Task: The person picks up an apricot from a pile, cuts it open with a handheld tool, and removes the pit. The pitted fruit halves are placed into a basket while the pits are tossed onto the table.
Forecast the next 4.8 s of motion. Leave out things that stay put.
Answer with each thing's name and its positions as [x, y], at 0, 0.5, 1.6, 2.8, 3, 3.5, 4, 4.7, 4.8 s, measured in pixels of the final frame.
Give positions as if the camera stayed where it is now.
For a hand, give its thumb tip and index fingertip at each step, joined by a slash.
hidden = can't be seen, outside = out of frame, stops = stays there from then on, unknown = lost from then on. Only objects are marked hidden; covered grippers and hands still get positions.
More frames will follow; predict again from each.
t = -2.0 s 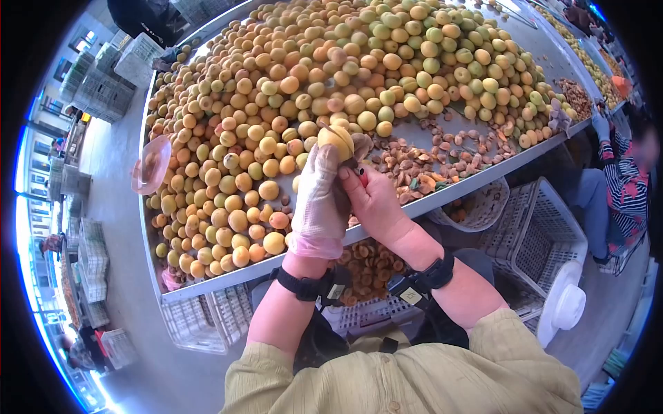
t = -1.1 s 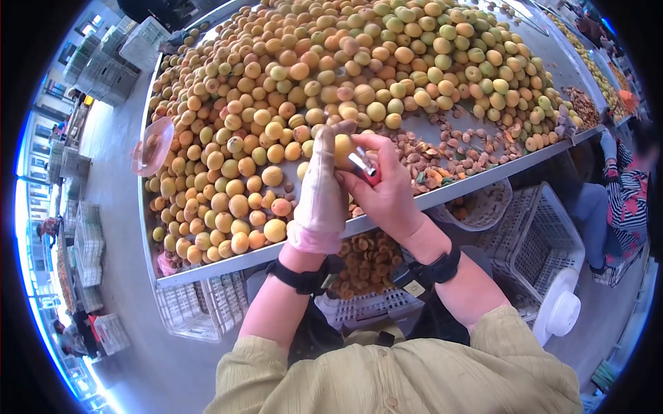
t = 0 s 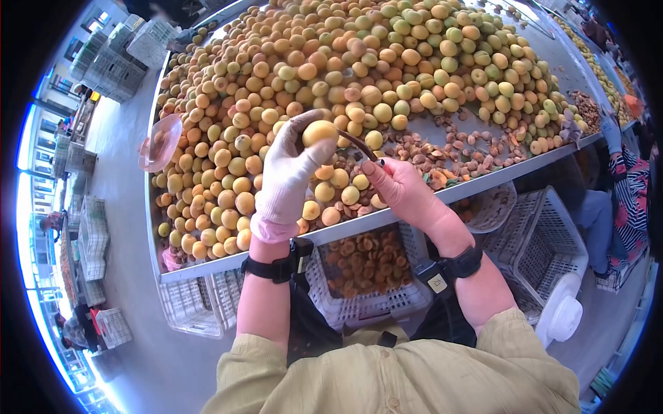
red-handled curved knife: [375, 160] [374, 162] [368, 157] [383, 168] [395, 170] [431, 129] [415, 137] [404, 138] [399, 145]
yellow apricot: [320, 138] [336, 142] [346, 135] [380, 139] [389, 144] [388, 151] [402, 154] hidden hidden
left hand: [325, 135]/[319, 120] [346, 146]/[343, 131] [335, 138]/[359, 129] [391, 148]/[373, 128] [400, 154]/[380, 129] [384, 154]/[390, 143] [400, 160]/[396, 142] [381, 152]/[388, 143] [354, 149]/[367, 139]
right hand: [364, 161]/[375, 190] [358, 165]/[373, 189] [354, 162]/[364, 178] [372, 179]/[380, 185] [384, 185]/[396, 190] [427, 124]/[410, 138] [408, 139]/[413, 152] [397, 140]/[404, 154] [391, 148]/[403, 157]

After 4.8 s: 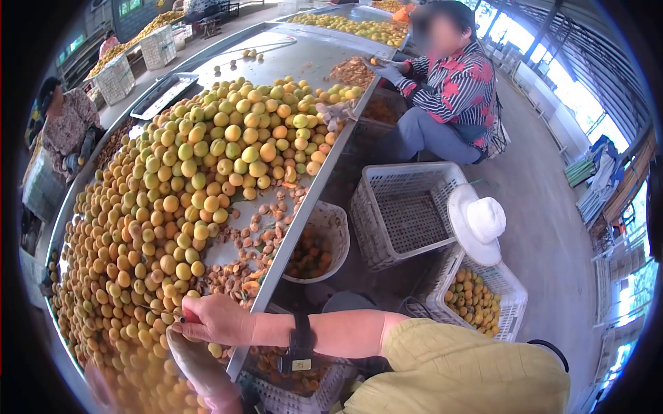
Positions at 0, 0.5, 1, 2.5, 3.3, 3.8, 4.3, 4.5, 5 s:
red-handled curved knife: [184, 318] [176, 333] [174, 325] [186, 292] [175, 307] [188, 269] [191, 278] [187, 286] [181, 281]
yellow apricot: hidden hidden hidden [174, 345] [184, 332] [190, 326] [210, 328] [213, 329] [218, 336]
left hand: [173, 335]/[178, 316] [160, 339]/[166, 328] [161, 337]/[173, 341] [138, 331]/[158, 329] [171, 330]/[185, 307] [174, 323]/[188, 313] [190, 321]/[199, 315] [194, 325]/[202, 318] [203, 323]/[206, 316]
right hand: [178, 329]/[196, 318] [169, 343]/[186, 333] [167, 332]/[169, 341] [176, 289]/[183, 316] [167, 319]/[170, 320] [175, 266]/[192, 292] [173, 278]/[196, 301] [171, 285]/[194, 308] [169, 283]/[192, 302]

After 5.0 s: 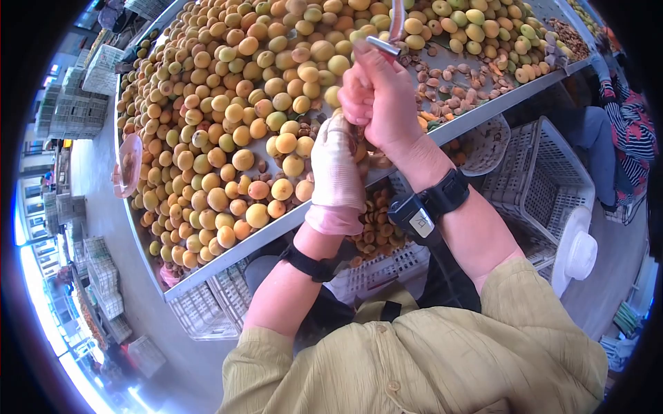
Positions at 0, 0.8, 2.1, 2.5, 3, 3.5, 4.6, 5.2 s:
red-handled curved knife: [386, 49] [316, 104] [330, 87] [360, 70] [413, 57] [431, 57] [349, 126] hidden
yellow apricot: [357, 148] hidden [300, 123] [290, 136] hidden hidden hidden hidden
small yellow-green apricot: hidden hidden hidden hidden hidden hidden [355, 141] [346, 126]
left hand: [354, 120]/[358, 116] [245, 102]/[300, 93] [244, 90]/[302, 83] [246, 96]/[304, 90] [426, 211]/[422, 199] [394, 142]/[389, 140] [185, 146]/[194, 134] [195, 135]/[207, 128]
right hand: [366, 40]/[376, 83] [299, 126]/[318, 113] [311, 116]/[312, 125] [339, 83]/[343, 95] [395, 62]/[406, 65] [417, 60]/[423, 61] [359, 137]/[358, 130] [346, 126]/[334, 104]

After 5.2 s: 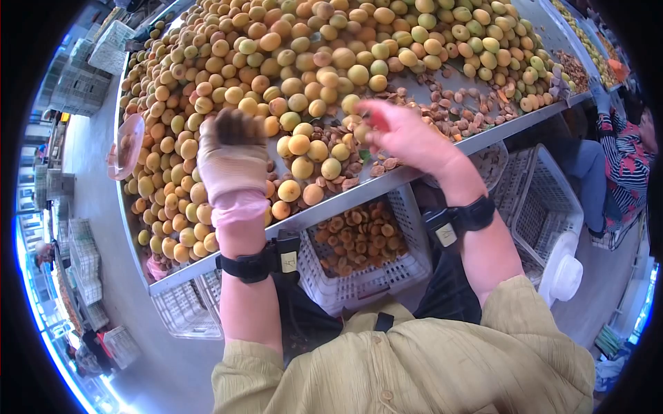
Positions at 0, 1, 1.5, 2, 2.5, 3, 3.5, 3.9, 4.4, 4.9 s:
red-handled curved knife: hidden [356, 124] [351, 125] [356, 127] [358, 128] [360, 130] [358, 140] [360, 140] [385, 108] [389, 98]
small yellow-green apricot: [364, 135] [318, 100] [322, 104] [321, 104] [318, 105] [322, 109] [314, 112] [302, 119] [347, 112] [365, 110]
left hand: [209, 122]/[224, 116] [302, 102]/[325, 86] [315, 106]/[330, 90] [316, 111]/[327, 94] [304, 108]/[322, 92] [306, 106]/[326, 100] [308, 117]/[318, 101] [313, 127]/[301, 109] [329, 104]/[346, 100] [377, 124]/[359, 97]
right hand: [365, 135]/[355, 112] [347, 124]/[353, 155] [341, 124]/[346, 159] [345, 127]/[359, 158] [346, 135]/[348, 152] [347, 136]/[355, 153] [343, 148]/[359, 157] [341, 155]/[365, 160] [351, 123]/[363, 103] [374, 104]/[377, 112]

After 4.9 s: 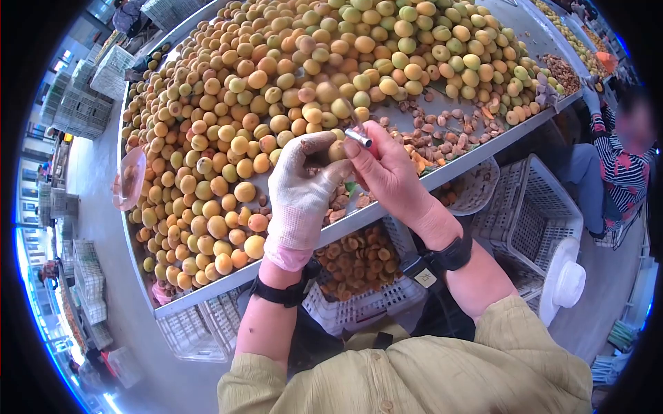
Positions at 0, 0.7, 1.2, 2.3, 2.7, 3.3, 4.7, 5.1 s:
red-handled curved knife: [359, 138] [356, 135] [337, 159] [399, 120] [451, 110] [400, 125] [496, 413] [454, 342]
small yellow-green apricot: [338, 151] [332, 164] hidden hidden [436, 121] hidden hidden hidden
left hand: [349, 163]/[332, 139] [352, 174]/[335, 155] [295, 142]/[315, 166] [420, 111]/[396, 132] [461, 118]/[440, 103] [379, 141]/[382, 126] [297, 188]/[310, 179] [252, 172]/[264, 170]
right hand: [344, 147]/[350, 152] [346, 142]/[344, 160] [316, 164]/[331, 178] [392, 116]/[366, 131] [443, 99]/[432, 118] [381, 135]/[381, 130] [486, 409]/[484, 408] [426, 353]/[439, 340]

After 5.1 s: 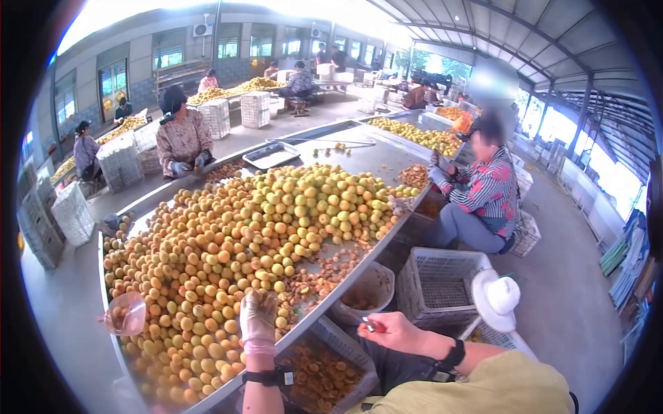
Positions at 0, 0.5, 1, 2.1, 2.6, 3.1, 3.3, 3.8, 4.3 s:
red-handled curved knife: [371, 325] [298, 251] [310, 261] [295, 272] [291, 282] [289, 282] [291, 279] stops
left hand: [250, 293]/[255, 293] [261, 280]/[267, 280] [272, 280]/[282, 279] [273, 286]/[280, 282] [279, 280]/[288, 280] [281, 279]/[285, 277] [277, 280]/[281, 277] [278, 281]/[288, 281] [280, 290]/[286, 285]
right hand: [361, 335]/[365, 330] [291, 257]/[291, 261] [304, 258]/[304, 267] [291, 273]/[290, 274] [289, 290]/[288, 281] [290, 293]/[290, 284] [290, 290]/[293, 284] [293, 287]/[295, 284] [296, 284]/[295, 283]

